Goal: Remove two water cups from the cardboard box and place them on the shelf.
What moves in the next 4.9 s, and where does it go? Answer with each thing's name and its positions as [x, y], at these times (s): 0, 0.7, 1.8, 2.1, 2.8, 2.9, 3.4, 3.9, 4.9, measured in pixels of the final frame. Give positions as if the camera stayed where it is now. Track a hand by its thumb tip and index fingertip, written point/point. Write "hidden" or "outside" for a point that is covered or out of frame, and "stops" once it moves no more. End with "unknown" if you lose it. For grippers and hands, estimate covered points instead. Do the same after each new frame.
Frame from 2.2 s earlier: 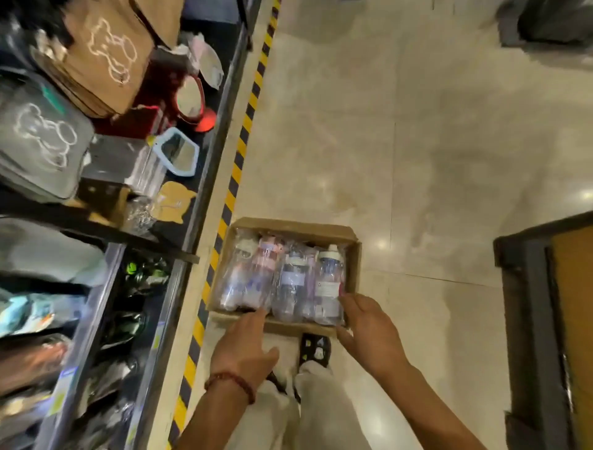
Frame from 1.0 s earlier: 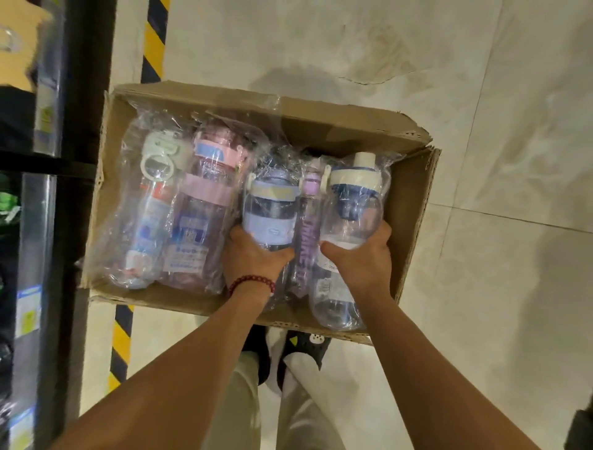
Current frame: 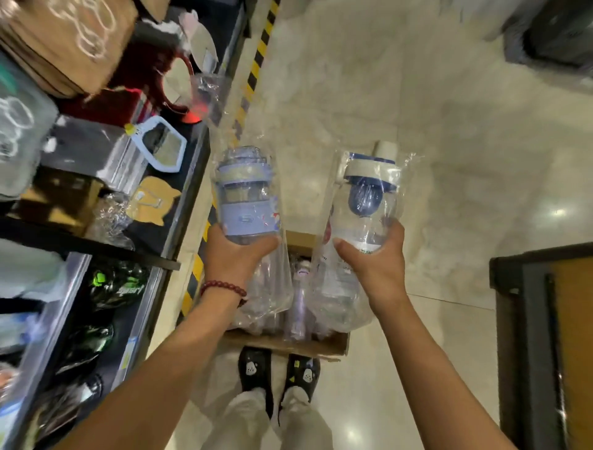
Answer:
clear bottle with light blue lid and band: [252, 232] outside hidden hidden hidden hidden hidden hidden hidden
left hand: [278, 239]/[252, 222] outside unknown
right hand: [337, 241]/[379, 211] outside/[265, 276] unknown

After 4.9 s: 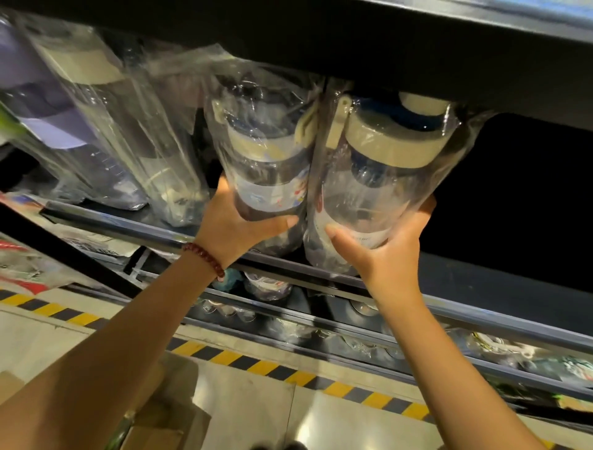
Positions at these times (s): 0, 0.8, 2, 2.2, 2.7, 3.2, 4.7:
clear bottle with light blue lid and band: [269, 181] [258, 178] [261, 204] stops
large clear bottle with navy and cream lid: [372, 190] [355, 181] [353, 206] stops
left hand: [299, 222]/[265, 184] [271, 233]/[250, 204] outside outside unknown
right hand: [324, 229]/[383, 185] [320, 254]/[355, 218] outside outside unknown

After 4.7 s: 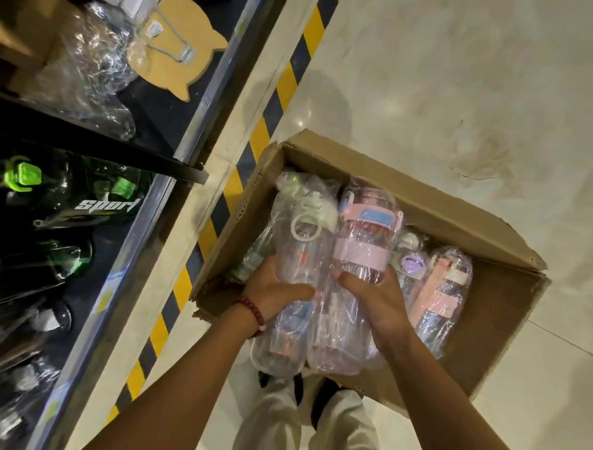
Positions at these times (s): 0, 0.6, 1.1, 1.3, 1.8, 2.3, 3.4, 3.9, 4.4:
clear bottle with pale green ring lid: [295, 283] outside hidden hidden hidden hidden hidden hidden hidden
pink bottle with blue lid button: [352, 278] [525, 449] hidden hidden hidden hidden hidden hidden hidden

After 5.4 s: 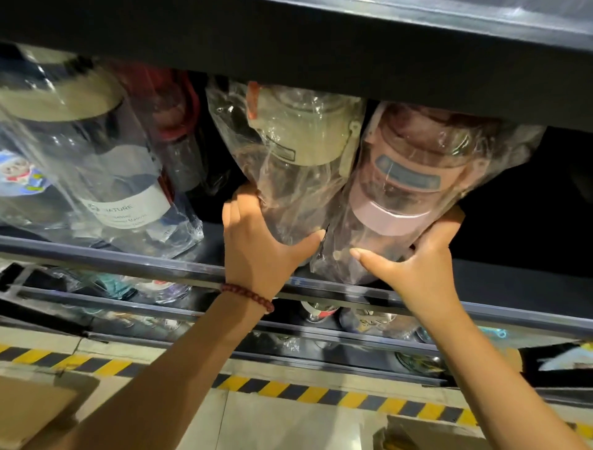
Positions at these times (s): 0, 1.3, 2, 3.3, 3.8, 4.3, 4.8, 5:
clear bottle with pale green ring lid: [295, 176] [264, 145] [257, 150] hidden hidden hidden hidden hidden
pink bottle with blue lid button: [397, 195] [310, 137] [316, 151] stops
left hand: [327, 227]/[269, 210] [272, 187]/[238, 148] [273, 191]/[233, 159] outside outside outside outside outside
right hand: [343, 250]/[406, 209] [305, 178]/[345, 153] [332, 198]/[363, 167] outside outside outside outside outside

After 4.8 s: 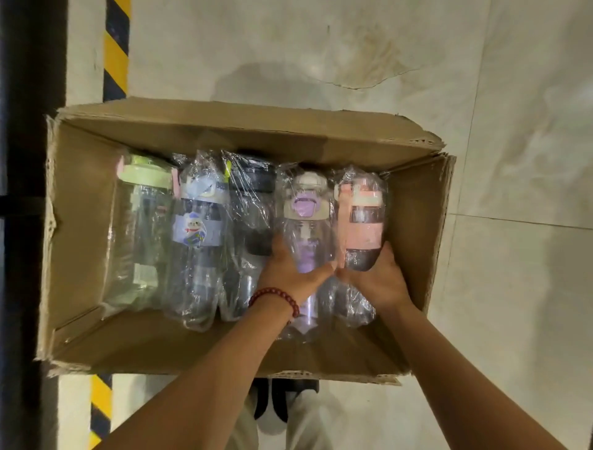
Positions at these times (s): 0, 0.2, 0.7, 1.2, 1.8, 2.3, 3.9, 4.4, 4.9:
clear bottle with cream and purple lid: [307, 251] [302, 261] [247, 280] hidden hidden hidden hidden hidden hidden
clear bottle with peach strap and band: [359, 246] [355, 258] [344, 273] hidden hidden hidden hidden hidden hidden
left hand: [333, 261]/[282, 229] [334, 264]/[285, 236] [288, 269]/[224, 217] unknown
right hand: [326, 269]/[376, 237] [321, 272]/[350, 249] [311, 288]/[357, 245] unknown

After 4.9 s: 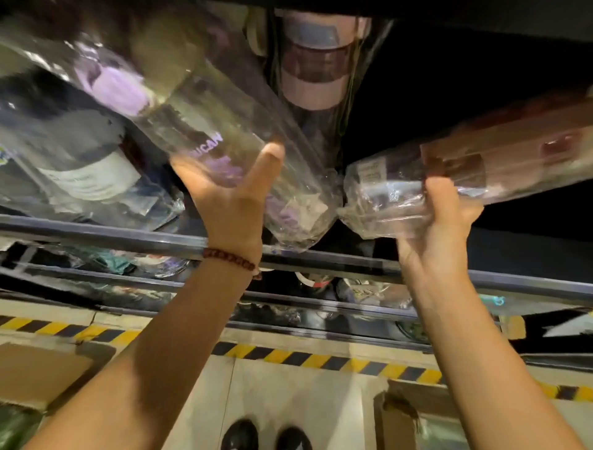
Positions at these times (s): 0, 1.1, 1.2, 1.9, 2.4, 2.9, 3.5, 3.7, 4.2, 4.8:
clear bottle with cream and purple lid: [218, 148] [232, 158] [232, 150] [255, 152] [240, 150] [238, 149] [215, 150] [214, 148] [214, 173] [214, 173]
clear bottle with peach strap and band: [473, 172] [368, 161] [365, 159] [364, 162] [363, 161] [339, 159] [308, 156] [305, 155] [298, 171] [298, 171]
left hand: [286, 129]/[209, 134] [278, 183]/[204, 139] [279, 185]/[192, 141] [267, 206]/[240, 163] [277, 187]/[203, 160] [260, 201]/[208, 170] [242, 201]/[192, 160] [241, 207]/[193, 163] [198, 339]/[192, 252] outside
right hand: [416, 180]/[448, 173] [323, 217]/[368, 178] [323, 213]/[368, 177] [315, 221]/[359, 180] [311, 219]/[360, 178] [287, 211]/[345, 183] [262, 209]/[318, 180] [261, 213]/[318, 174] [303, 378]/[335, 303] outside

